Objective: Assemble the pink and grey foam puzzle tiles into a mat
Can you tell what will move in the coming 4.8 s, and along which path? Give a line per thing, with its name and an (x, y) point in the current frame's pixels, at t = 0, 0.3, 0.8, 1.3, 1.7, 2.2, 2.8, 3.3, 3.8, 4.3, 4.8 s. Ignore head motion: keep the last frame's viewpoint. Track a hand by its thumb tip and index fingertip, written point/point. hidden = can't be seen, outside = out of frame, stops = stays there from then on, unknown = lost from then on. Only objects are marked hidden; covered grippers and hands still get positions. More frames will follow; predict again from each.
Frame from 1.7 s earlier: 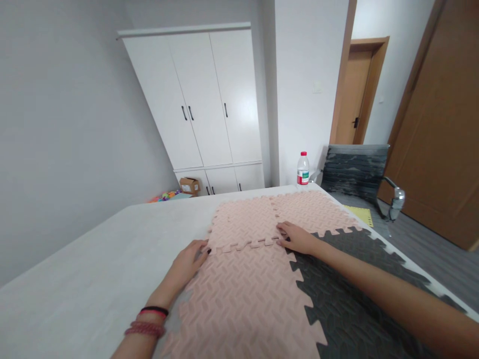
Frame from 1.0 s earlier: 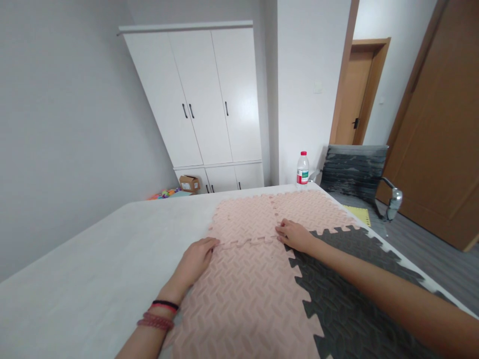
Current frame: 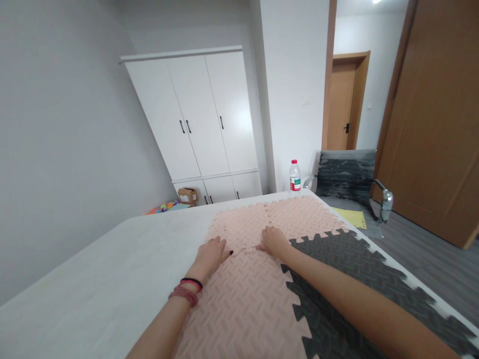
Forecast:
left hand: (231, 249)/(225, 248) (245, 245)/(229, 247) (252, 246)/(231, 250) (253, 247)/(231, 252) (230, 248)/(221, 252) (225, 249)/(221, 253) (223, 257)/(225, 255) (233, 232)/(229, 233) (268, 211)/(266, 207) stops
right hand: (256, 246)/(265, 236) (255, 246)/(266, 233) (259, 244)/(266, 232) (260, 246)/(267, 232) (262, 245)/(268, 235) (262, 245)/(268, 235) (266, 245)/(270, 236) (333, 216)/(331, 212) stops

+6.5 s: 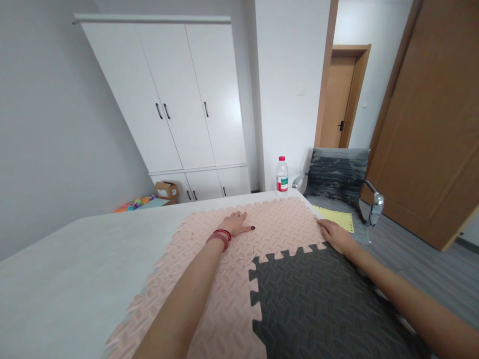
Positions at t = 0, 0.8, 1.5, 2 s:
left hand: (255, 228)/(248, 214) (248, 220)/(246, 213) (257, 215)/(249, 209) (256, 255)/(250, 226)

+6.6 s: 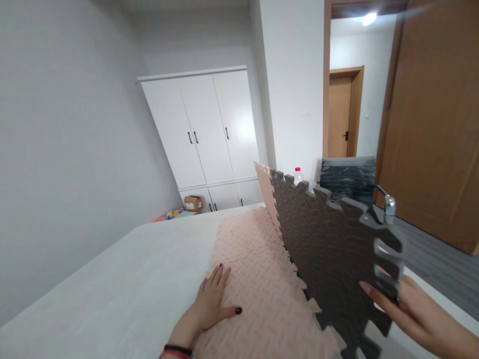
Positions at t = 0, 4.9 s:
pink foam puzzle tile: (267, 194) (250, 233)
left hand: (235, 311)/(227, 270) (215, 273)/(221, 265)

